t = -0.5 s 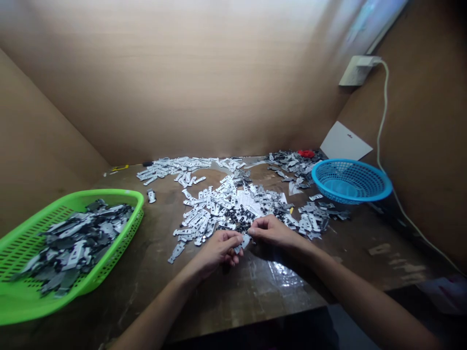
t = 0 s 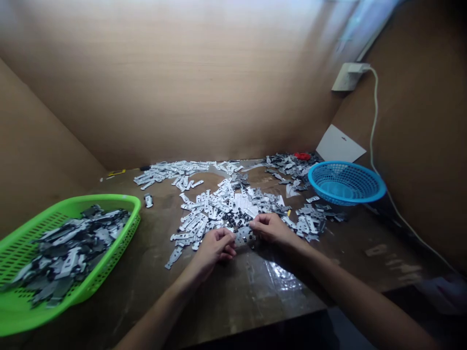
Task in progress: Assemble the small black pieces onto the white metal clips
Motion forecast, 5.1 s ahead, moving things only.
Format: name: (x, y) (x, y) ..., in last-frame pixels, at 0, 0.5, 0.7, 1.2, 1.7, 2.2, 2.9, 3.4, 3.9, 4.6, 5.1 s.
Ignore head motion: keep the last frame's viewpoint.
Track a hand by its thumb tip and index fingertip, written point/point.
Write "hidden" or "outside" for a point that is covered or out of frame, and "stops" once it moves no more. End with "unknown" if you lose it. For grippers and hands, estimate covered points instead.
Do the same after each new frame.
white metal clip: (242, 234) (237, 233) (237, 233) (232, 228) (237, 231) (235, 236) (243, 235) stops
left hand: (237, 234)/(234, 241) (234, 234)/(233, 238) (234, 234)/(232, 239) (230, 229)/(228, 234) (234, 232)/(232, 239) (238, 235)/(237, 243) stops
right hand: (251, 223)/(253, 229) (252, 233)/(247, 229) (251, 233)/(246, 229) (255, 227)/(251, 225) (258, 218)/(255, 218) (245, 240)/(240, 241) (276, 203)/(274, 200) (269, 210)/(265, 205) (257, 217)/(254, 213) (256, 219)/(255, 219) (251, 226)/(251, 227)

